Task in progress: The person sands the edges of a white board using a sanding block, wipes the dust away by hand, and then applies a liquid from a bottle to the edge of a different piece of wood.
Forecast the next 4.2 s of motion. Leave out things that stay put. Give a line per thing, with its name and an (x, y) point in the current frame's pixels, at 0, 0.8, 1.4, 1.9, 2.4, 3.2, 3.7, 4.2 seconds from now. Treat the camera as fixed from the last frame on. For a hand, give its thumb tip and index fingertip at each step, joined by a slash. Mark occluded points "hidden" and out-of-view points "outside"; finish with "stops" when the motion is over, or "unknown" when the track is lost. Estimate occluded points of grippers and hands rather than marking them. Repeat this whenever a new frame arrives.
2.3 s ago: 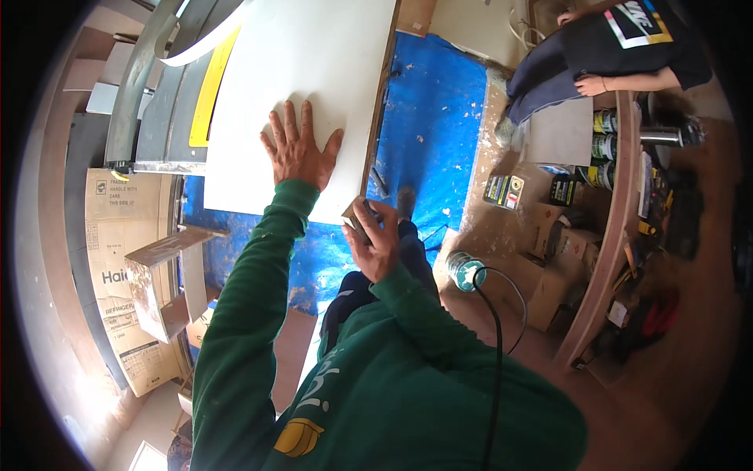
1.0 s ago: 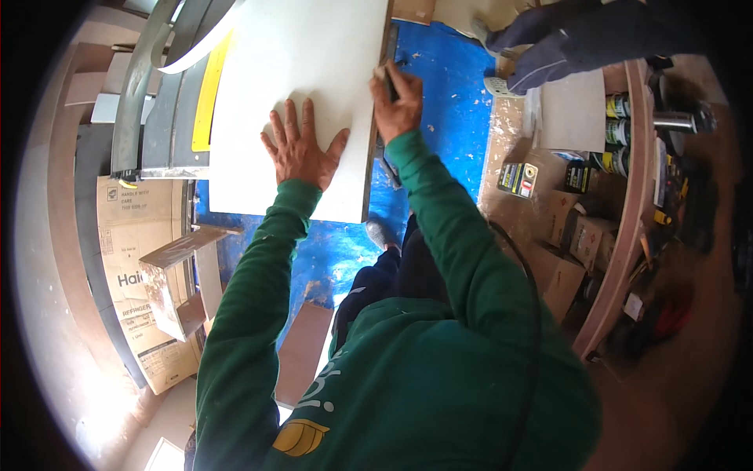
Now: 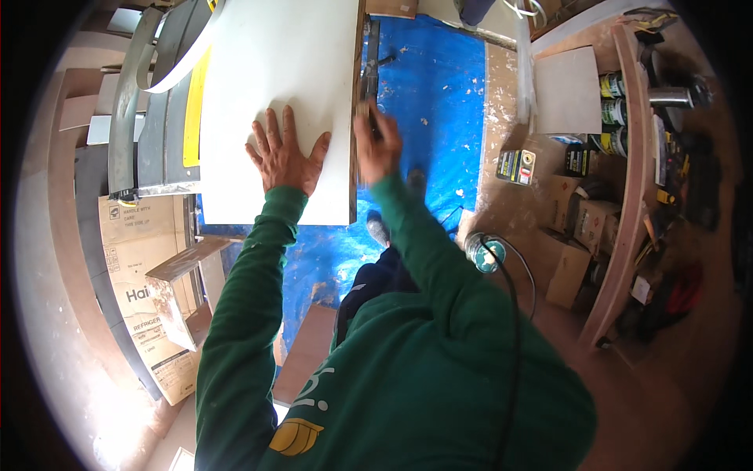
large white board: hidden hidden (292, 99) (295, 103) (298, 95) (312, 85) (317, 101) (314, 135)
dark sanding block: (369, 124) (378, 90) (383, 139) (386, 145) (389, 39) outside outside (395, 279)
right hand: (356, 131)/(367, 114) (365, 98)/(377, 81) (369, 140)/(377, 127) (373, 143)/(383, 127) (376, 36)/(390, 23) outside outside (399, 285)/(387, 278)

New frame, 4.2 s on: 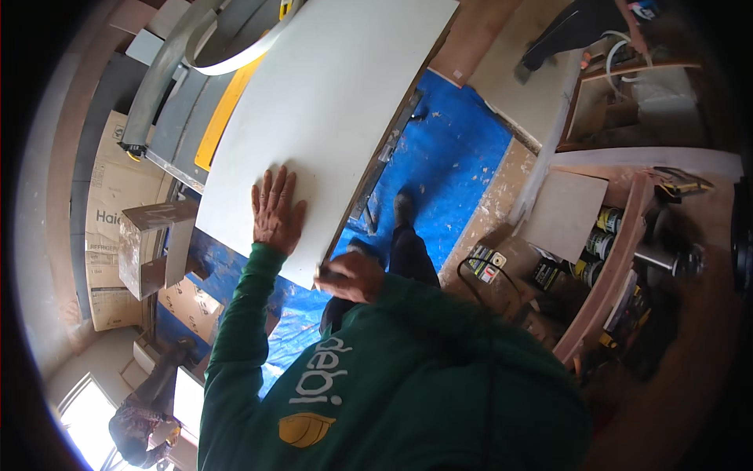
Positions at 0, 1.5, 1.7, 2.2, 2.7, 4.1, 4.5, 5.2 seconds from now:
large white board: (318, 124) (174, 185) (132, 189) (128, 213) (102, 249) (133, 271) (139, 260) (126, 233)
dark sanding block: (332, 277) (257, 292) (196, 293) (201, 268) (279, 293) (318, 352) (324, 349) (357, 376)
left hand: (306, 210)/(294, 178) (196, 305)/(193, 275) (152, 291)/(140, 245) (124, 271)/(113, 222) (129, 294)/(112, 273) (118, 290)/(100, 268) (113, 287)/(94, 264) (144, 277)/(112, 252)
right hand: (334, 284)/(325, 272) (270, 259)/(251, 212) (181, 268)/(185, 219) (177, 243)/(191, 206) (271, 263)/(282, 251) (310, 334)/(312, 341) (317, 338)/(323, 343) (352, 359)/(354, 358)

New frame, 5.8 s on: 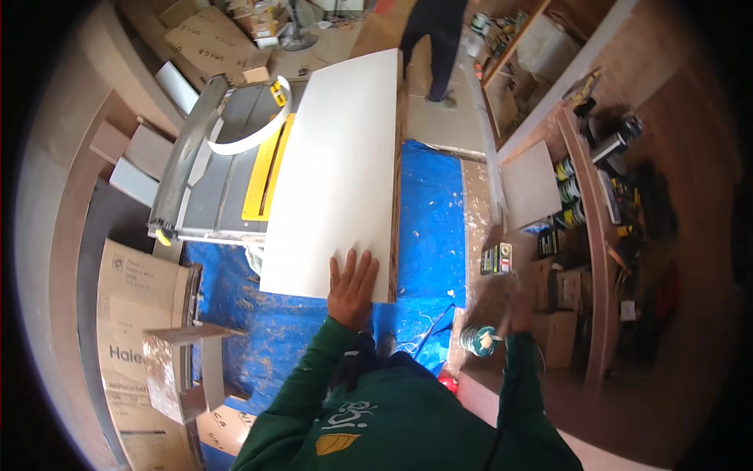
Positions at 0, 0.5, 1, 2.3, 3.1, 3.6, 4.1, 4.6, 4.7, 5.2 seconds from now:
large white board: (339, 177) (346, 186) (336, 177) hidden (340, 164) (355, 155) (347, 173) stops
dark sanding block: (511, 306) (421, 260) (390, 248) (389, 142) (389, 172) (356, 143) (347, 158) stops
left hand: (364, 286)/(374, 262) (374, 294)/(380, 274) (359, 175)/(332, 159) unknown
right hand: (519, 296)/(510, 294) (419, 238)/(420, 235) (386, 241)/(397, 228) (383, 132)/(390, 133) (381, 163)/(390, 160) (348, 139)/(360, 137) (391, 178)/(383, 183) (402, 180)/(395, 187) (397, 175)/(390, 183) (405, 174)/(399, 175)

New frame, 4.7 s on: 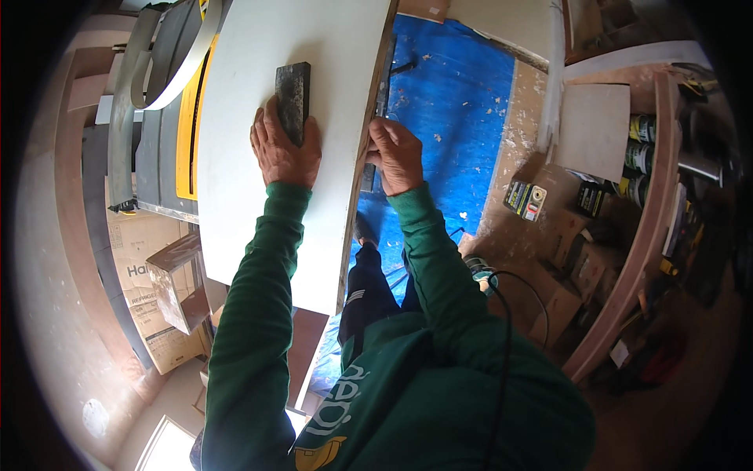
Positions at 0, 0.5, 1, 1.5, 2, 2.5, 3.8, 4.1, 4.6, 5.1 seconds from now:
large white board: (289, 132) (289, 133) (289, 131) (285, 136) (284, 142) (281, 139) (275, 172) (275, 163) (271, 159) hidden
dark sanding block: (293, 101) (290, 102) (292, 104) (287, 109) (286, 111) (283, 116) (372, 162) (336, 268) (333, 275) (324, 304)
left hand: (310, 122)/(275, 98) (308, 124)/(273, 100) (310, 126)/(273, 101) (305, 132)/(271, 106) (304, 133)/(268, 110) (299, 138)/(265, 115) (306, 141)/(295, 112) (317, 136)/(294, 106) (321, 146)/(287, 112) unknown
right hand: (380, 123)/(372, 128) (401, 112)/(394, 112) (396, 81)/(388, 83) (380, 116)/(373, 121) (383, 135)/(374, 138) (380, 127)/(374, 130) (357, 161)/(387, 130) (326, 271)/(341, 244) (322, 277)/(337, 250) (316, 305)/(324, 283)

